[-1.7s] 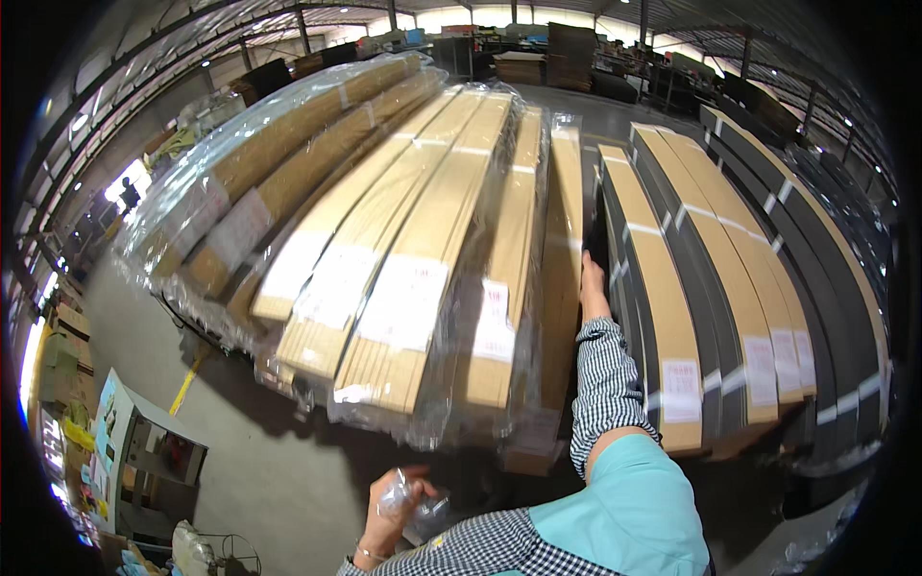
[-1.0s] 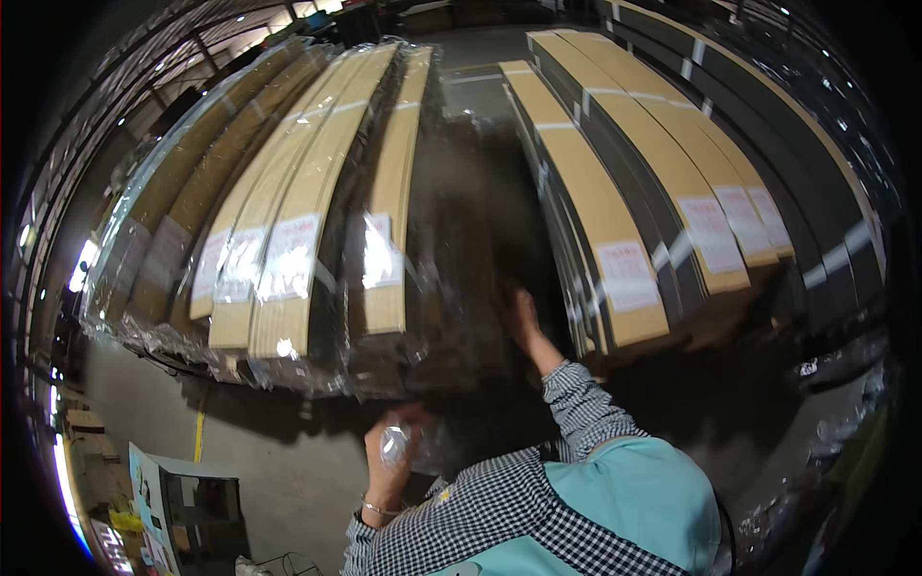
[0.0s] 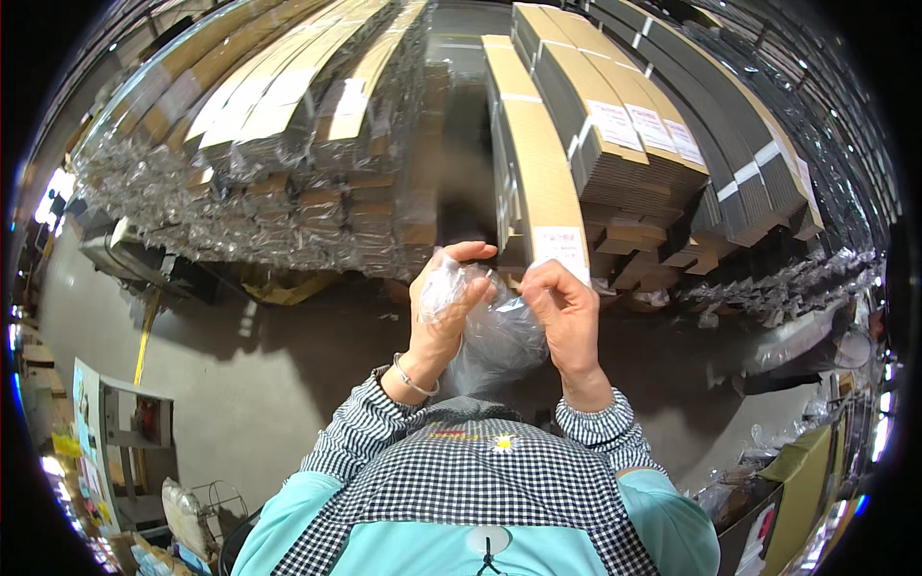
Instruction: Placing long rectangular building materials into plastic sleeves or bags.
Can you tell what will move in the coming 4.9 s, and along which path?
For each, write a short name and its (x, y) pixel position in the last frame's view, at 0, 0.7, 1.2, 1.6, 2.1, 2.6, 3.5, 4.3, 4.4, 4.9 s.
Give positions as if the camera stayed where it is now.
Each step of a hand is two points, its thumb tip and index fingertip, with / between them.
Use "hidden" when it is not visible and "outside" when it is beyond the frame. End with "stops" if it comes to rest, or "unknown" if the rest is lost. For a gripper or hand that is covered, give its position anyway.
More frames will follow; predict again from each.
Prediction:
long strapped bundle of tan boards: (536, 151) (536, 151) (536, 151) (536, 151) (536, 151) (550, 185) (524, 211) (483, 319) (468, 326) (480, 203)
bunch of clear plastic sleeves: (480, 320) (494, 295) (512, 355) (514, 325) (502, 320) (498, 286) (485, 332) (368, 354) (303, 390) (83, 437)
left hand: (487, 277)/(480, 247) (495, 281)/(478, 263) (511, 339)/(502, 333) (531, 327)/(523, 317) (520, 289)/(516, 288) (515, 248)/(511, 249) (497, 332)/(491, 307) (371, 336)/(375, 316) (257, 348)/(261, 300) (143, 509)/(55, 312)
right hand: (522, 294)/(529, 294) (567, 260)/(565, 256) (600, 355)/(600, 359) (601, 311)/(601, 311) (590, 281)/(590, 276) (587, 249)/(585, 250) (544, 306)/(538, 301) (484, 351)/(497, 303) (462, 393)/(454, 356) (477, 213)/(498, 196)

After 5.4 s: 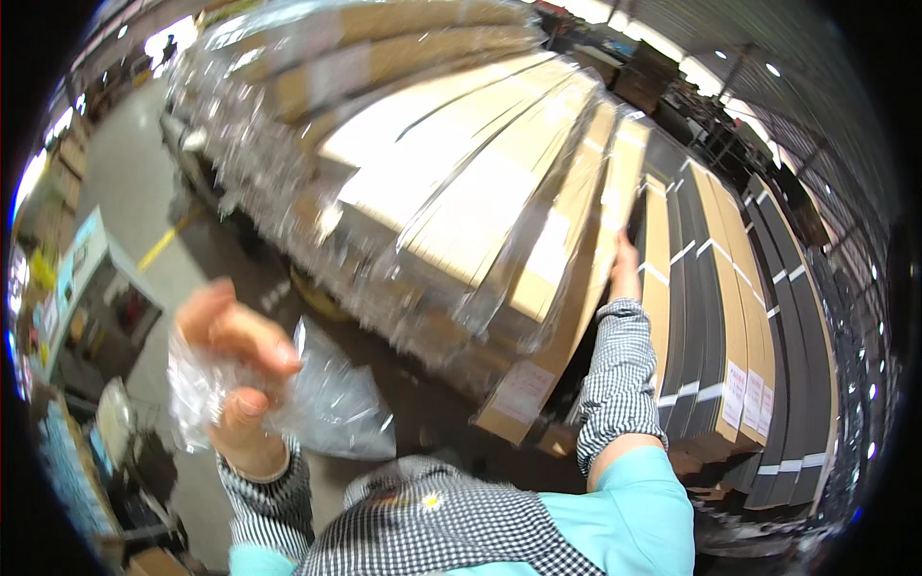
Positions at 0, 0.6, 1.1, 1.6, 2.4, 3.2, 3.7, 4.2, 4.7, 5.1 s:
long strapped bundle of tan boards: (586, 274) (527, 274) (513, 295) stops
long strapped bundle of tan boards: (655, 274) (655, 274) (629, 323) (611, 380) (611, 380) (611, 380) (616, 389) (595, 379) (610, 389) (537, 500)
bunch of clear plastic sleeves: (281, 396) (379, 405) (398, 492) (455, 541) (537, 522) (533, 510) (535, 464) (513, 465) (508, 476) (474, 494)
left hand: (256, 400)/(221, 280) (386, 383)/(378, 361) (386, 458)/(389, 418) (447, 503)/(471, 470) (545, 501)/(541, 492) (549, 511)/(552, 505) (561, 444)/(558, 443) (534, 449)/(528, 456) (514, 473)/(523, 451) (479, 493)/(490, 467)
right hand: (620, 229)/(606, 230) (555, 247)/(555, 246) (575, 390)/(609, 375) (533, 531)/(551, 485) (591, 514)/(582, 517) (594, 520)/(591, 522) (611, 462)/(611, 459) (573, 459)/(565, 468) (562, 461)/(557, 453) (537, 489)/(537, 477)

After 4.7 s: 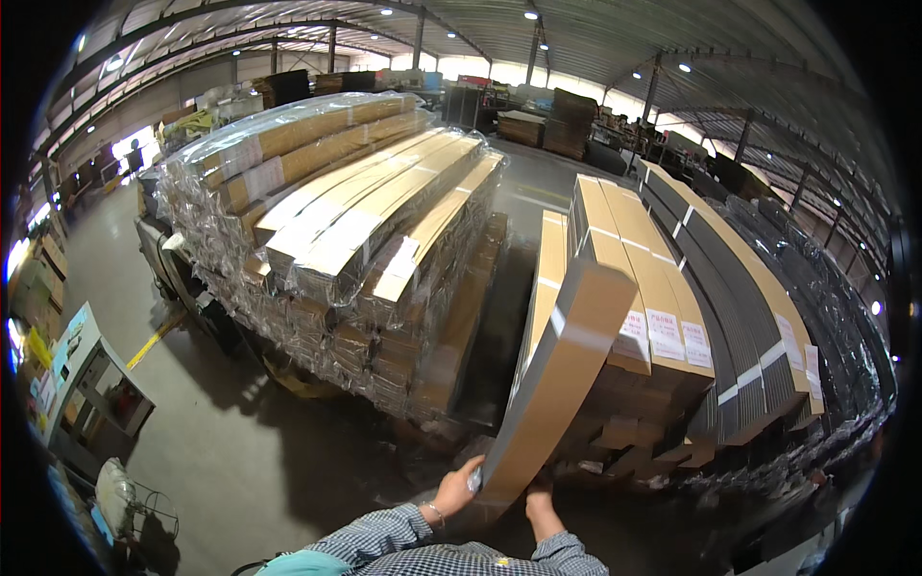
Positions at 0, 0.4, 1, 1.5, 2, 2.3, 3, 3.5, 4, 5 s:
long strapped bundle of tan boards: (555, 382) (494, 496) (444, 485) (468, 371) (480, 312) (467, 320) (450, 315) stops
long strapped bundle of tan boards: (549, 274) (549, 274) (549, 274) (549, 274) (549, 274) (549, 274) (524, 318) (530, 366) stops
bunch of clear plastic sleeves: (473, 482) (435, 498) (407, 479) (319, 457) (327, 449) (331, 444) (340, 434) (362, 481) (438, 474) (476, 519)
left hand: (478, 478)/(482, 456) (441, 498)/(446, 470) (426, 476)/(414, 476) (329, 414)/(352, 382) (393, 436)/(410, 441) (401, 408)/(413, 407) (321, 412)/(364, 399) (363, 456)/(376, 424) (438, 463)/(424, 456) (454, 475)/(459, 493)
right hand: (534, 466)/(530, 461) (503, 491)/(503, 481) (481, 482)/(499, 462) (428, 484)/(449, 467) (510, 280)/(499, 288) (492, 299)/(495, 302) (506, 406)/(525, 379) (360, 506)/(391, 471) (467, 477)/(475, 481) (534, 497)/(526, 510)

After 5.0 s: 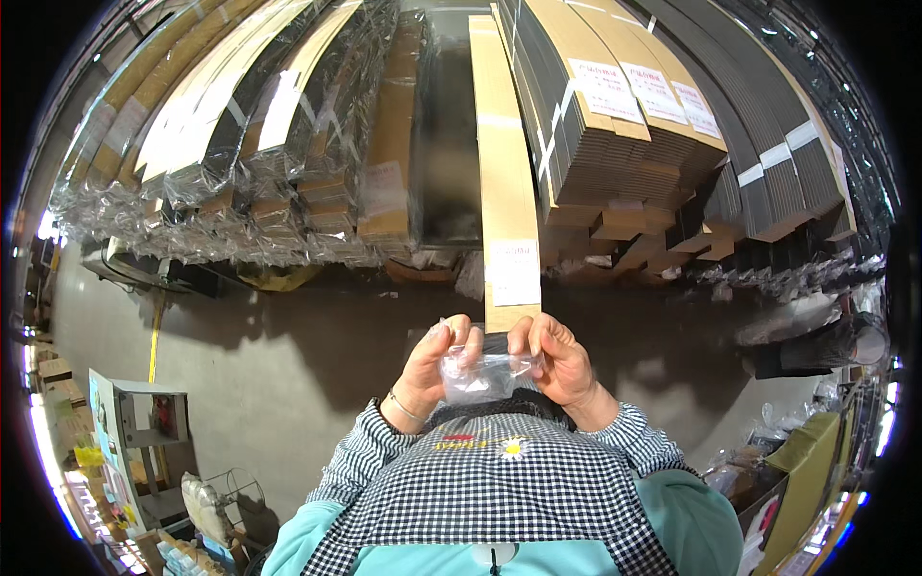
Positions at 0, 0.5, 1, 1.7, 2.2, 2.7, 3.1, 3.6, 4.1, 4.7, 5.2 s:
long strapped bundle of tan boards: (503, 158) (503, 158) (503, 158) (505, 169) (502, 156) (489, 267) (460, 325) (446, 262) (411, 110) (394, 129) (394, 129)
long strapped bundle of tan boards: hidden hidden hidden (487, 96) (487, 96) (487, 96) (487, 96) (487, 96) (487, 96) (494, 95) (486, 134)
bunch of clear plastic sleeves: (483, 374) (487, 349) (464, 315) (477, 318) (468, 314) (446, 345) (425, 358) (235, 472) (299, 348) (319, 290) (307, 323)
left hand: (439, 324)/(454, 343) (466, 343)/(476, 336) (477, 300)/(477, 294) (477, 253)/(485, 270) (477, 311)/(481, 300) (443, 331)/(441, 307) (441, 349)/(438, 342) (140, 381)/(159, 365) (292, 305)/(297, 286) (324, 263)/(326, 246) (281, 275)/(282, 258)
right hand: (547, 329)/(541, 348) (549, 339)/(549, 338) (549, 295)/(549, 289) (553, 252)/(552, 277) (534, 312)/(536, 304) (515, 302)/(506, 308) (494, 295)/(500, 292) (439, 384)/(441, 347) (426, 55)/(437, 58) (486, 167)/(504, 147) (497, 257)/(505, 229)

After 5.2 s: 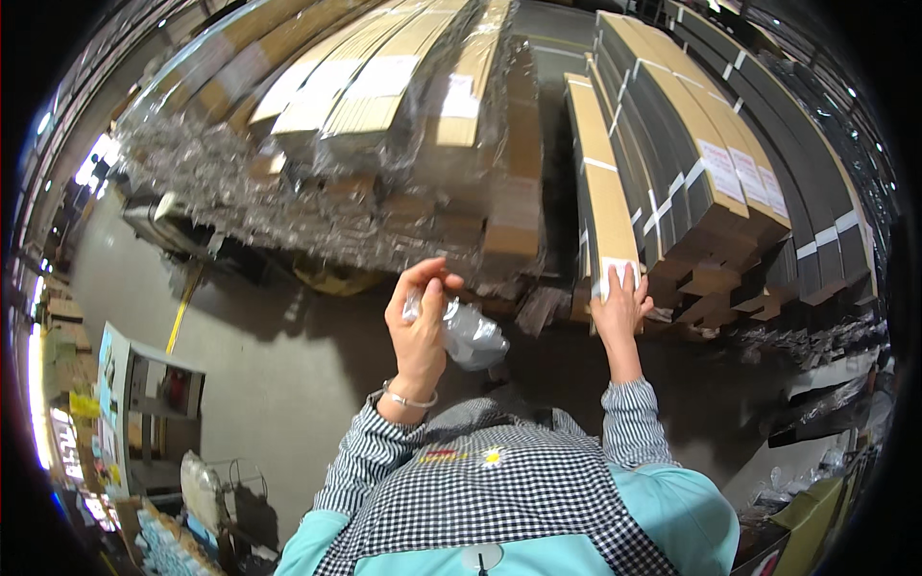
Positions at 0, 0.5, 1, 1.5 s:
long strapped bundle of tan boards: (604, 184) (608, 224) stops
bunch of clear plastic sleeves: (460, 331) (477, 381) (539, 405) (551, 388)
left hand: (440, 278)/(441, 261) (470, 355)/(459, 331) (526, 344)/(533, 367) (561, 382)/(566, 379)
right hand: (597, 297)/(607, 273) (521, 339)/(521, 328) (605, 381)/(595, 404) (618, 391)/(619, 389)

